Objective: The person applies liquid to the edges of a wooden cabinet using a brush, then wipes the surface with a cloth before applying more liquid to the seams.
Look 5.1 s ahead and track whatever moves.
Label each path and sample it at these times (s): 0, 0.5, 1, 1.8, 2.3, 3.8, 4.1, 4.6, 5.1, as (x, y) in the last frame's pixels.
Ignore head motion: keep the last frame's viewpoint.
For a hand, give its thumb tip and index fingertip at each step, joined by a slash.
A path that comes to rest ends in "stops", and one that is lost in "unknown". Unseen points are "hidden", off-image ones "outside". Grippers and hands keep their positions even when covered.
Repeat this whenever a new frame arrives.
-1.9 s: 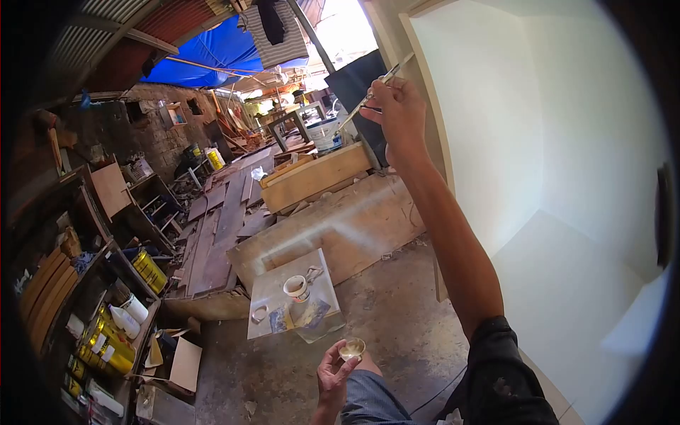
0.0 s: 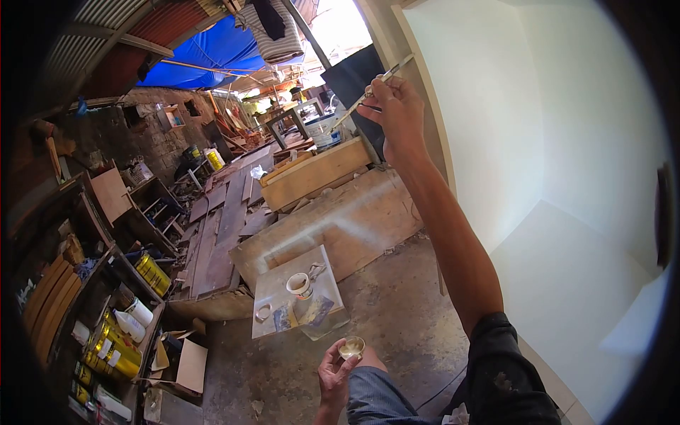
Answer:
thin paintbrush: (371, 92) (369, 89) (368, 91) (365, 130) (366, 237) (438, 297) (452, 295) (457, 296) (471, 206)
small cup of beige liquid: hidden hidden hidden (352, 347) (364, 338) (402, 327) (401, 328) (402, 329) (389, 328)
right hand: (374, 80)/(373, 81) (373, 74)/(371, 77) (372, 76)/(370, 80) (367, 115)/(366, 115) (362, 227)/(349, 210) (429, 299)/(427, 301) (449, 291)/(445, 294) (455, 299)/(450, 299) (458, 211)/(451, 200)

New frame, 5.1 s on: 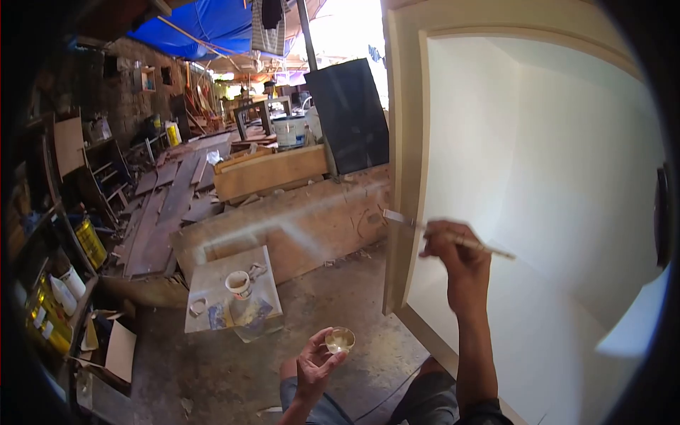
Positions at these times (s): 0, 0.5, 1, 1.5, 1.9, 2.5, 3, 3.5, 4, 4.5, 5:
thin paintbrush: (448, 236) (366, 111) (376, 56) (372, 49) (372, 46) (369, 47) (370, 49) (372, 47) (373, 48) (378, 47) (381, 46)
small cup of beige liquid: (340, 341) (319, 345) (301, 349) stops
left hand: (343, 354)/(330, 330) (322, 358)/(310, 335) (305, 361)/(292, 340) (302, 363)/(288, 343) stops
right hand: (436, 238)/(431, 227) (379, 115)/(366, 86) (377, 69)/(374, 43) (385, 55)/(376, 34) (385, 54)/(376, 33) (379, 57)/(371, 36) (380, 59)/(372, 37) (383, 58)/(374, 32) (383, 57)/(376, 32) (389, 58)/(379, 32) (388, 54)/(381, 31)

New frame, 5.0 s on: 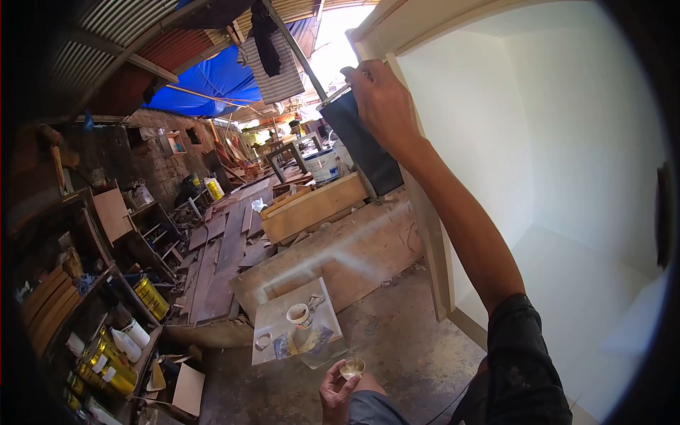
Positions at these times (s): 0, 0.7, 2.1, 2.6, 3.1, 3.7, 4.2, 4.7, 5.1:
thin paintbrush: (351, 85) (459, 65) (446, 64) (443, 61) (453, 61) (466, 61) (413, 78) (414, 76) (417, 71)
small cup of beige liquid: (353, 368) (356, 369) (355, 370) (355, 370) (356, 370) (357, 370) (363, 369) (366, 367) (368, 365)
right hand: (360, 89)/(345, 72) (440, 60)/(431, 51) (434, 56)/(424, 55) (430, 55)/(421, 54) unknown

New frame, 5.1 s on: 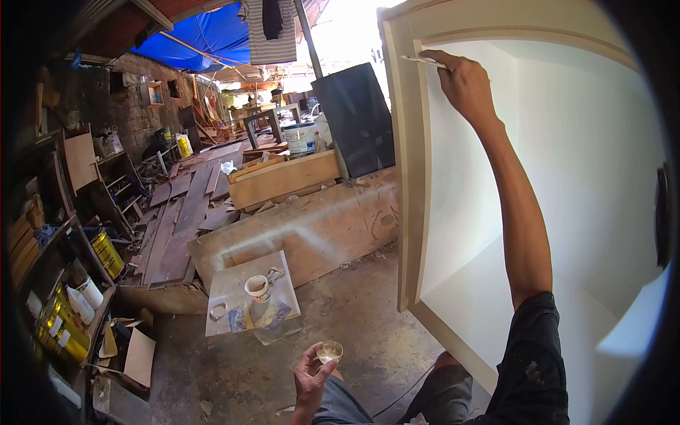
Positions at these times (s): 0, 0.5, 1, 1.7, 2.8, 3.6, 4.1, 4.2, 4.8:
thin paintbrush: (441, 65) (451, 179) (410, 308) (416, 317) (423, 337) (413, 287) (474, 121) (472, 102) (465, 78)
small cup of beige liquid: (334, 348) (338, 346) (368, 340) (373, 344) (368, 351) (370, 356) (345, 352) (342, 353) (338, 354)
right hand: (444, 68)/(429, 49) (440, 165)/(416, 180) (393, 315)/(393, 312) (402, 321)/(402, 324) (420, 359)/(425, 339) (413, 329)/(424, 283) (466, 107)/(454, 99) (464, 87)/(454, 80) (457, 65)/(447, 60)

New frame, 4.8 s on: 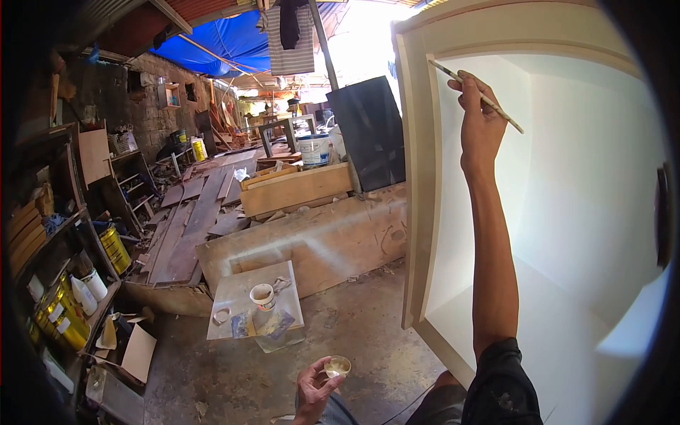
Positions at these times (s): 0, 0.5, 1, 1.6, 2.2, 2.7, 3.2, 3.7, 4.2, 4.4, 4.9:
thin paintbrush: (477, 93) (476, 89) (476, 89) (475, 90) (475, 91) (473, 88) (480, 99) (351, 118) (381, 80) stops
right hand: (468, 80)/(459, 75) (468, 77)/(457, 72) (466, 76)/(457, 72) (465, 77)/(456, 72) (464, 77)/(455, 72) (462, 77)/(455, 71) (465, 87)/(457, 81) (363, 123)/(353, 99) (389, 89)/(383, 72) stops

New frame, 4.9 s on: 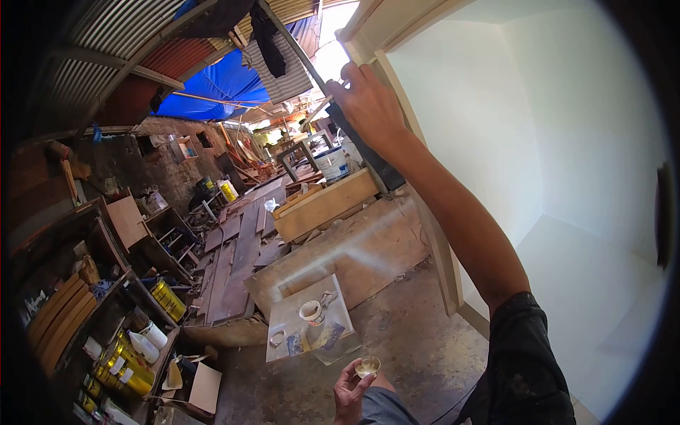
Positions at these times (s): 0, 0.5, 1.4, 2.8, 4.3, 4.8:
thin paintbrush: (336, 93) (337, 96) (397, 270) (474, 349) (482, 347) (491, 347)
small cup of beige liquid: (368, 368) (371, 366) (377, 362) (435, 355) (472, 348) (485, 340)
crumpled white cloth: hidden hidden hidden (448, 418) (448, 418) (404, 385)
right hand: (347, 98)/(336, 88) (347, 103)/(333, 90) (378, 273)/(378, 263) (462, 352)/(461, 346) (462, 366)/(472, 336) (480, 359)/(488, 332)

